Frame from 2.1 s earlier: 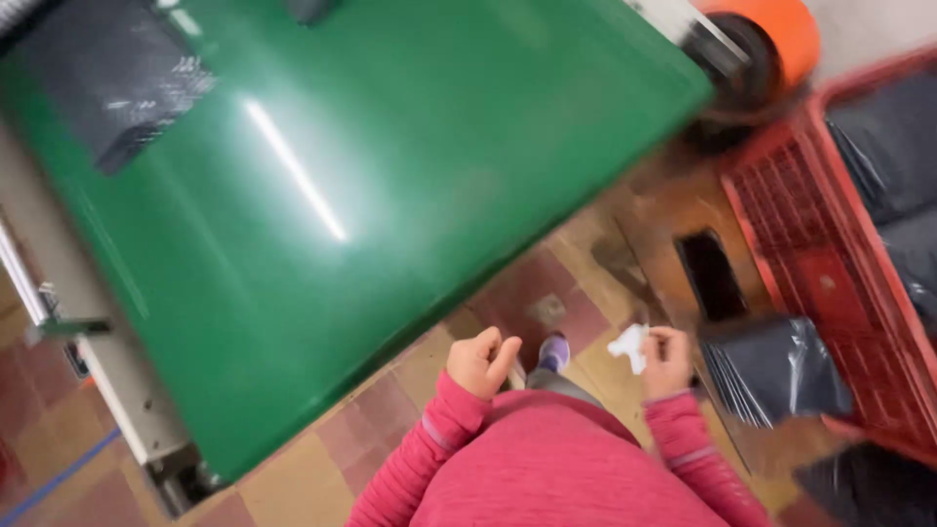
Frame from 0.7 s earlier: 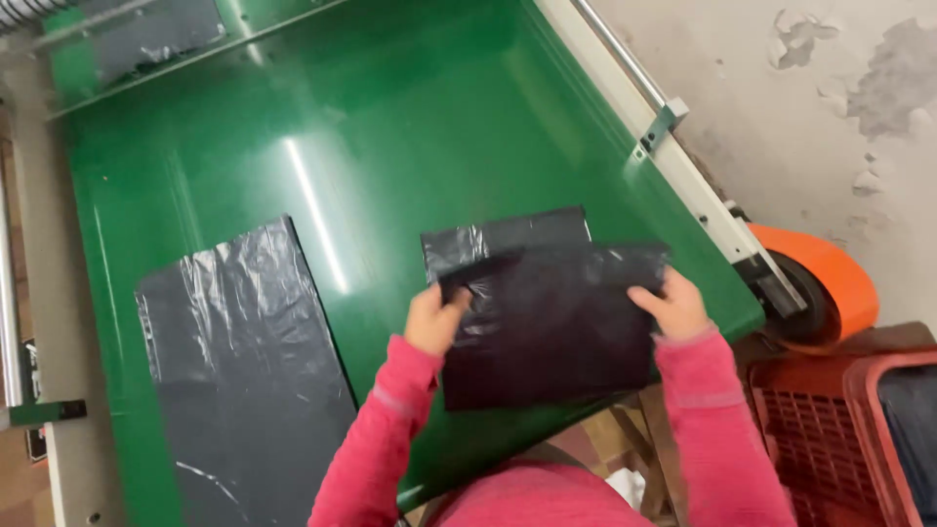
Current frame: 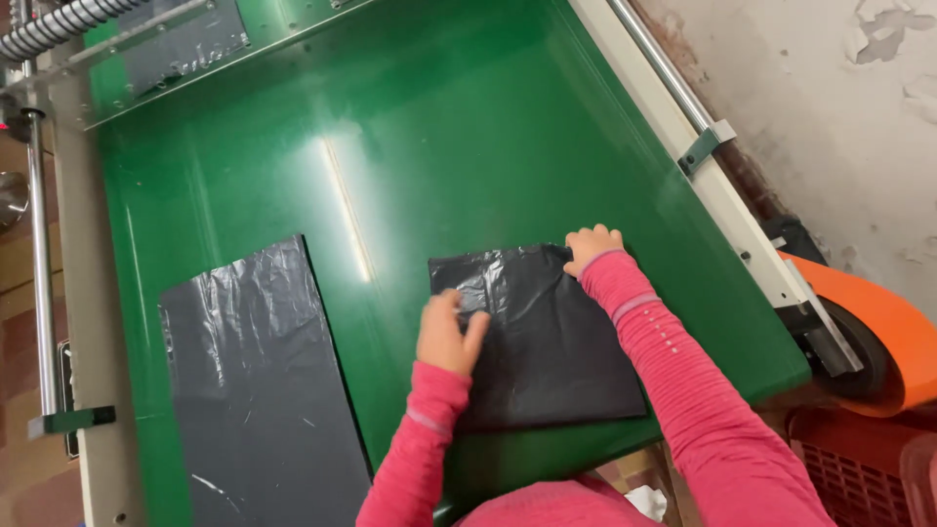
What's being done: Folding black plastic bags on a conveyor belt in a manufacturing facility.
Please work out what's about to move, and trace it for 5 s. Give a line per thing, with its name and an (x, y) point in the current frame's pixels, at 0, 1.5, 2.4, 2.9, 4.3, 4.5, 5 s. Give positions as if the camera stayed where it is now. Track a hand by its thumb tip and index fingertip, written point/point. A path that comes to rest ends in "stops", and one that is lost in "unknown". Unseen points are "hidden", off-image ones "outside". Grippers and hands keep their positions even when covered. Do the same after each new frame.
black plastic bag: (536, 340) (545, 382) (611, 399) stops
black plastic bag: (261, 392) (261, 392) (300, 466) (301, 459) (353, 429) (346, 462) (340, 468)
left hand: (479, 313)/(453, 294) (503, 353)/(498, 361) outside outside (203, 465)/(268, 430) (187, 495)/(249, 453) outside
right hand: (570, 266)/(573, 248) (572, 413)/(563, 393) outside outside (326, 388)/(315, 378) (366, 470)/(346, 472) outside

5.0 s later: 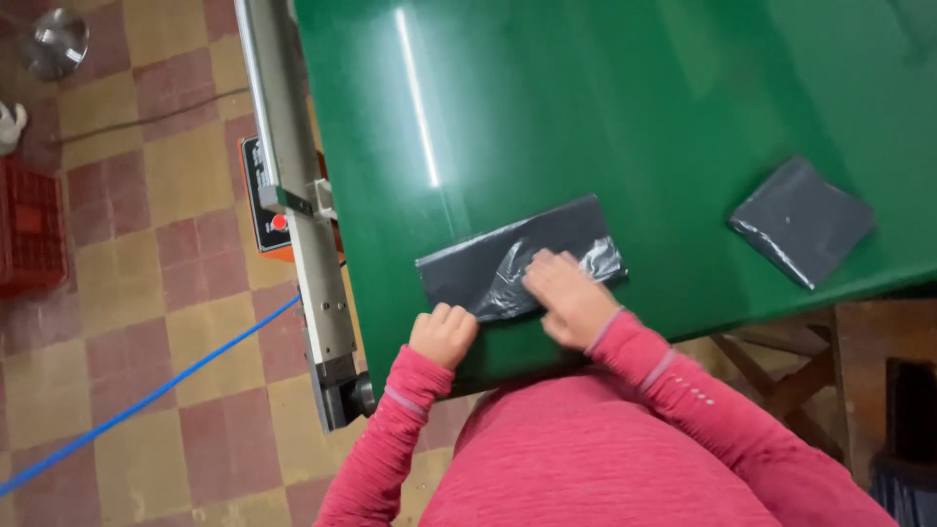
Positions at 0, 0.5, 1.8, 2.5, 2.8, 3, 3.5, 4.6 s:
black plastic bag: (520, 261) (556, 253) (748, 189) (894, 350) outside outside outside (891, 492)
left hand: (478, 331)/(470, 328) (514, 222)/(506, 230) (770, 145)/(747, 145) outside outside outside outside (751, 338)/(763, 326)
right hand: (548, 315)/(529, 282) (579, 277)/(571, 260) (839, 196)/(883, 176) outside outside outside outside (791, 342)/(812, 324)

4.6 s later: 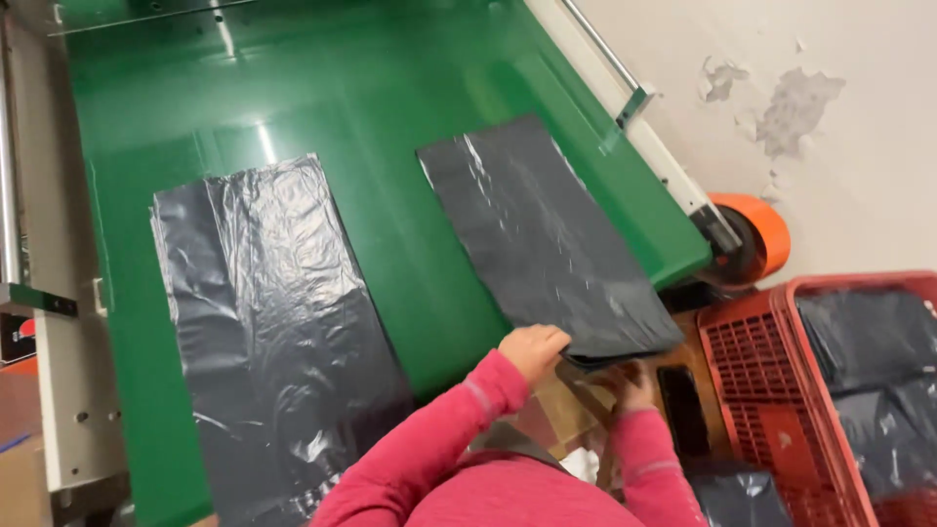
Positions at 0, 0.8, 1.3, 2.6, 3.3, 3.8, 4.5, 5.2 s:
black plastic bag: (545, 242) (537, 200) (532, 206) (549, 230) (559, 262) (593, 250) stops
black plastic bag: (275, 337) (275, 337) (275, 337) (275, 337) (275, 337) (352, 309) (354, 316) (385, 296)
left hand: (555, 353)/(560, 340) (461, 180)/(451, 186) (472, 195)/(491, 195) (498, 302)/(487, 297) (519, 254)/(506, 253) (344, 481)/(335, 472) (344, 519)/(337, 503) (280, 252)/(268, 251)
right hand: (609, 361)/(619, 344) (563, 146)/(569, 120) (556, 162)/(555, 152) (541, 282)/(535, 241) (598, 291)/(607, 289) (473, 383)/(468, 388) (466, 425)/(464, 396) (397, 185)/(401, 175)

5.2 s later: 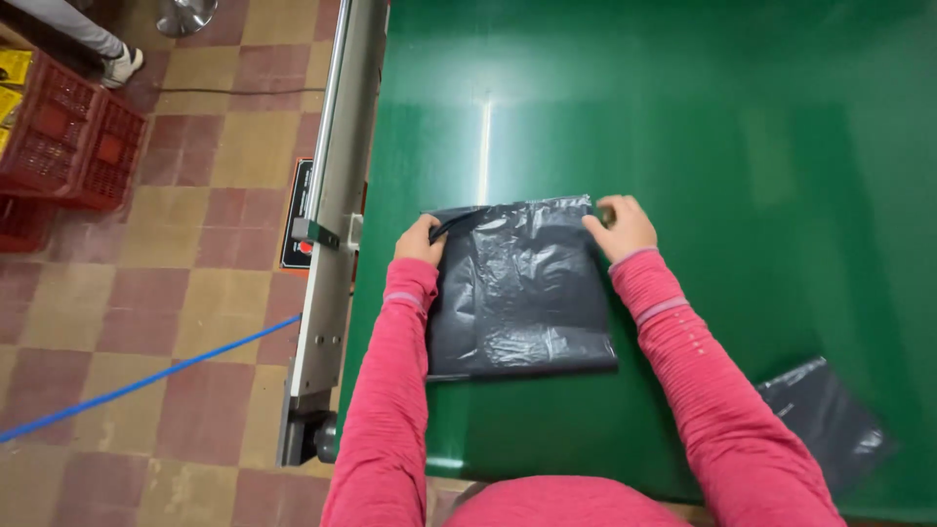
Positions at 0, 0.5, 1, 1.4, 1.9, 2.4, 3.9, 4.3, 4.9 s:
black plastic bag: (518, 288) (516, 306) (509, 292) (527, 318) (529, 307) (711, 342) outside stops
left hand: (444, 229)/(436, 223) (433, 249)/(469, 252) (454, 344)/(441, 312) (497, 318)/(497, 325) (517, 318)/(507, 304) (735, 348)/(715, 335) outside outside (576, 498)/(601, 450)
right hand: (586, 215)/(597, 201) (570, 245)/(567, 229) (577, 331)/(569, 308) (505, 381)/(490, 366) (554, 348)/(552, 342) (788, 408)/(844, 417) outside (700, 510)/(713, 501) (698, 474)/(694, 456)

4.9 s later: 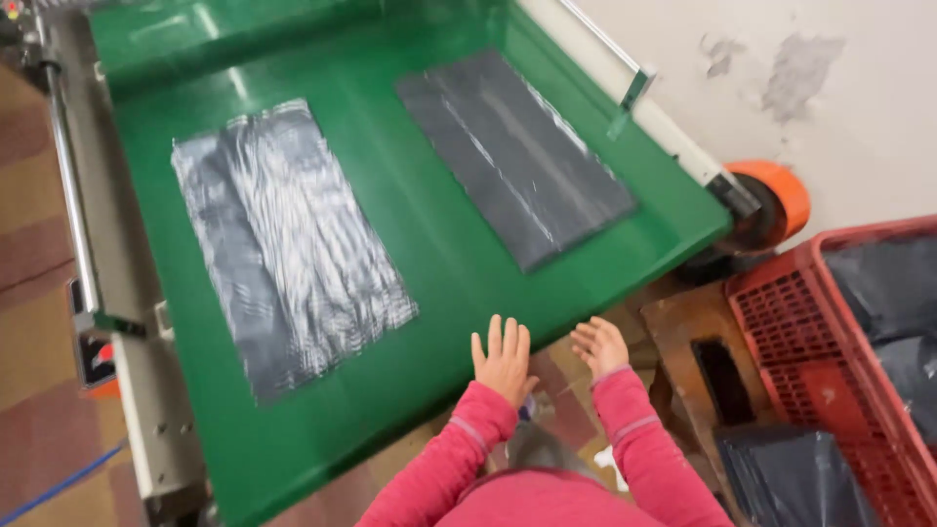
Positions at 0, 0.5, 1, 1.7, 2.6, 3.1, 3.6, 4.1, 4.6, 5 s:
black plastic bag: (515, 157) (594, 173) (558, 183) (549, 178) (577, 197) (596, 185) (605, 203) stops
black plastic bag: (290, 249) (290, 249) (290, 249) (290, 249) (290, 249) (290, 249) (393, 297) (395, 296) (390, 283) (395, 278)
left hand: (534, 379)/(523, 327) (606, 259)/(619, 237) (490, 159)/(474, 160) (463, 183)/(501, 177) (546, 177)/(553, 194) (543, 203)/(528, 192) (407, 422)/(393, 394) (400, 441)/(391, 412) (308, 281)/(313, 288) (327, 277)/(315, 289)
right hand: (604, 323)/(595, 317) (689, 276)/(703, 247) (589, 147)/(599, 128) (595, 147)/(590, 139) (594, 225)/(585, 220) (609, 216)/(627, 189) (495, 348)/(463, 342) (506, 336)/(486, 333) (390, 189)/(388, 176) (395, 208)/(393, 191)

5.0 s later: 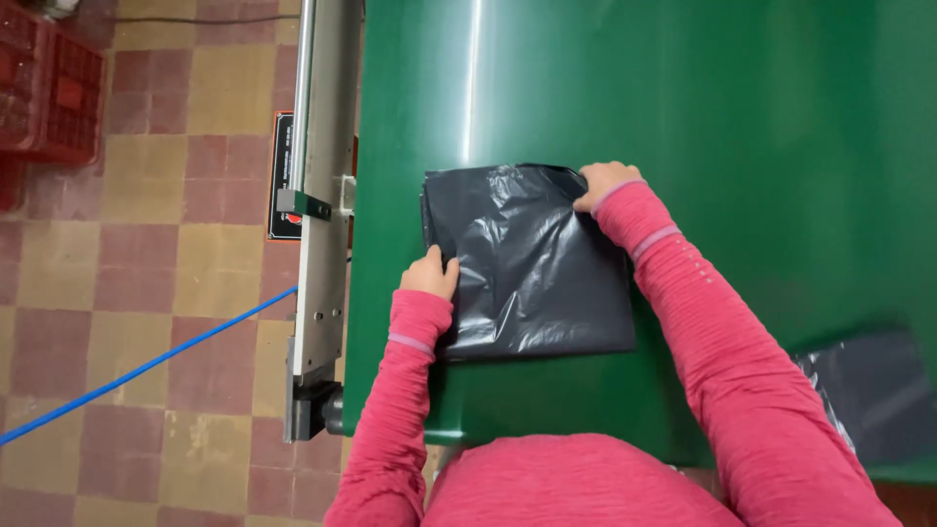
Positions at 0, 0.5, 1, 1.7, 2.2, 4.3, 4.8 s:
black plastic bag: (870, 397) (870, 397) (870, 397) (870, 397) (911, 386) hidden hidden
black plastic bag: (527, 263) (504, 291) (505, 310) (541, 320) (833, 404) hidden hidden
left hand: (455, 258)/(437, 262) (399, 260)/(436, 256) (440, 371)/(438, 362) (509, 331)/(496, 318) (831, 372)/(821, 356) outside (506, 469)/(506, 457)
right hand: (578, 208)/(590, 180) (594, 322)/(585, 318) (467, 393)/(457, 362) (561, 351)/(564, 334) (905, 473)/outside outside (662, 425)/(677, 418)

